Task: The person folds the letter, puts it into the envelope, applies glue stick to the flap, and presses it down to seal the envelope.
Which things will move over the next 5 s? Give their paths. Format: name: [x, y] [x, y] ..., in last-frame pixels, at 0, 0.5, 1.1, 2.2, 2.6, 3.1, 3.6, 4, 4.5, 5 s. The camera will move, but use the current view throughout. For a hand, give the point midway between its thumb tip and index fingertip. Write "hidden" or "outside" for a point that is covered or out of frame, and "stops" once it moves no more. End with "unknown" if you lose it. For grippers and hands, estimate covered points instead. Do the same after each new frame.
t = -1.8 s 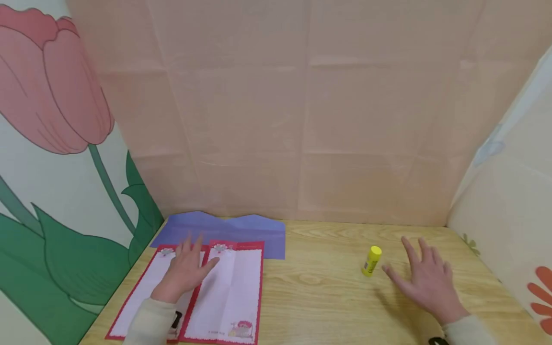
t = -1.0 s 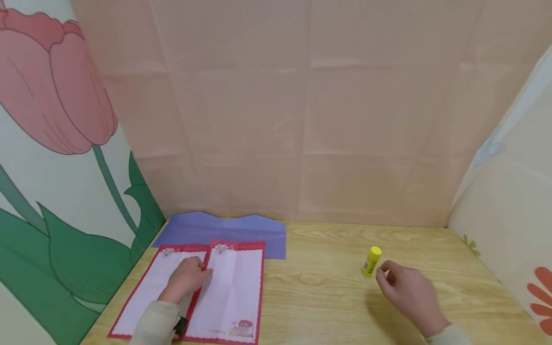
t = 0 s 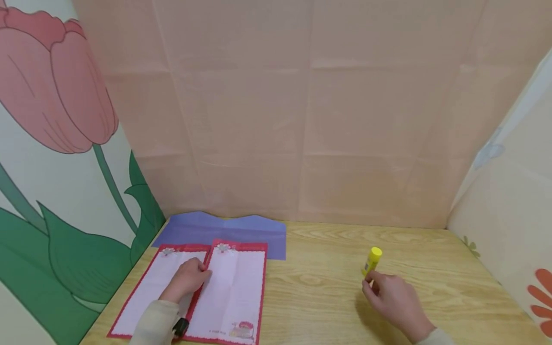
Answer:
red-bordered white letter paper: [231, 291] [239, 291] [267, 294] [300, 295] [305, 289] [307, 284] [305, 280] [308, 302] [307, 302] [307, 307]
left hand: [217, 274] [226, 270] [250, 274] [280, 278] [281, 281] [283, 284] [282, 279] stops
right hand: [374, 285] [370, 289] [357, 294] [340, 296] [344, 283] [348, 275] [346, 276] stops

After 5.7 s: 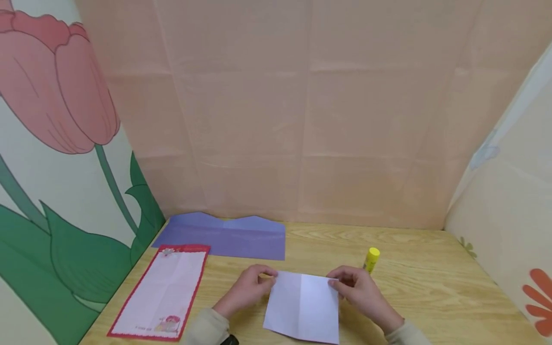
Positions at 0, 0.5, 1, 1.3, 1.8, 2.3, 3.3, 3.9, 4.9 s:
red-bordered white letter paper: [302, 306] [301, 306] [306, 307] [300, 306] [297, 309] [302, 313] [306, 310] [306, 293] [305, 290]
left hand: [287, 280] [295, 284] [306, 286] [307, 288] [311, 288] [316, 291] [312, 291] [298, 284] [299, 281]

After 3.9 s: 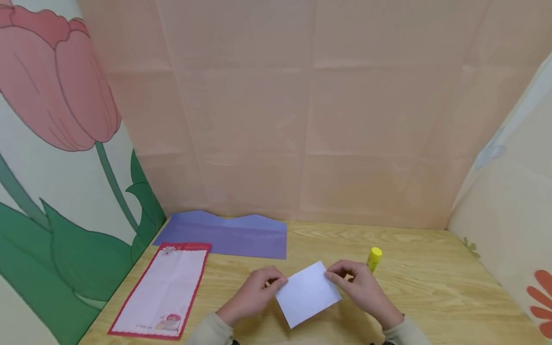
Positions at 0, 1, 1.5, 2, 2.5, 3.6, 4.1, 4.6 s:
red-bordered white letter paper: [308, 293] [306, 290] [308, 283] [306, 274] [316, 270] [317, 273] [315, 277] [312, 281]
left hand: [299, 283] [301, 280] [295, 278] [290, 275] [299, 277] [271, 266] [270, 265] [256, 253]

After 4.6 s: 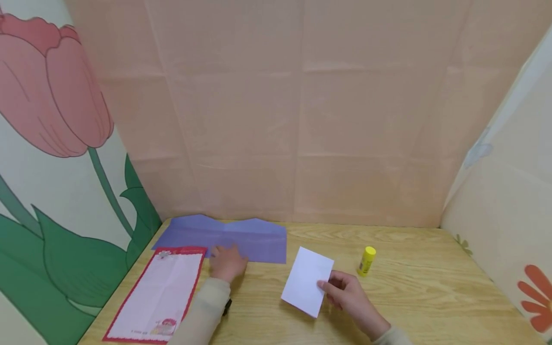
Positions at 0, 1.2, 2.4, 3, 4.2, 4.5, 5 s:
red-bordered white letter paper: [308, 282] [303, 286] [305, 286] [306, 285] [314, 280] [322, 274] [328, 261]
purple envelope: [252, 241] [253, 241] [267, 250] [274, 271] [284, 284] [286, 283] [288, 285]
left hand: [252, 255] [239, 248] [254, 256] [263, 275] [269, 292] stops
right hand: [329, 282] [323, 287] [325, 287] [326, 285] [335, 280] [344, 272] [349, 267]

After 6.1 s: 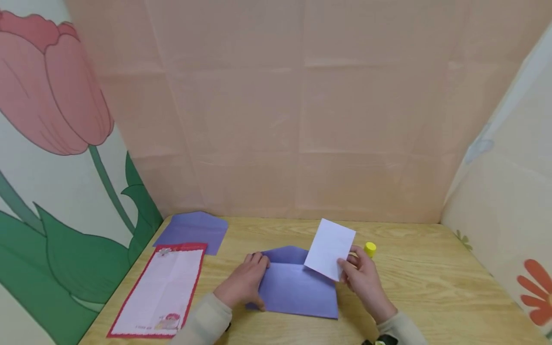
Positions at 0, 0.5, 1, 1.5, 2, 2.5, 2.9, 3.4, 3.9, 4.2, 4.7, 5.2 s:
red-bordered white letter paper: [329, 249] [326, 250] [316, 254] [304, 262] [306, 267] [306, 271] [308, 268] [325, 247] [322, 254] [320, 261] [319, 261] [321, 274]
purple envelope: [294, 285] [297, 288] [298, 290] [301, 295] [298, 297] [298, 299] [299, 297] [305, 268] [303, 265] [304, 266] [305, 262] [305, 262]
left hand: [277, 291] [279, 290] [280, 289] [282, 289] [273, 285] [273, 291] [277, 286] [282, 264] [291, 266] [290, 264] stops
right hand: [350, 255] [347, 256] [340, 255] [326, 261] [325, 273] [326, 273] [324, 279] [338, 261] [335, 258] [332, 259] stops

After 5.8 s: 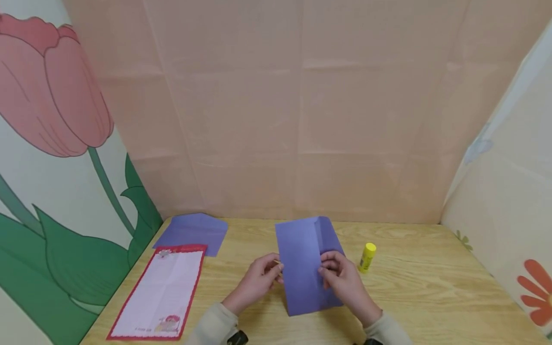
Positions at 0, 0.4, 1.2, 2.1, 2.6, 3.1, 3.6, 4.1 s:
purple envelope: [307, 265] [307, 264] [308, 265] [308, 281] [295, 268] [297, 275] [298, 273] [298, 271]
left hand: [296, 265] [295, 266] [297, 269] [282, 265] [270, 265] [268, 287] [275, 289] [282, 288]
right hand: [330, 265] [329, 266] [329, 264] [327, 271] [333, 276] [337, 291] [338, 290] [338, 287]

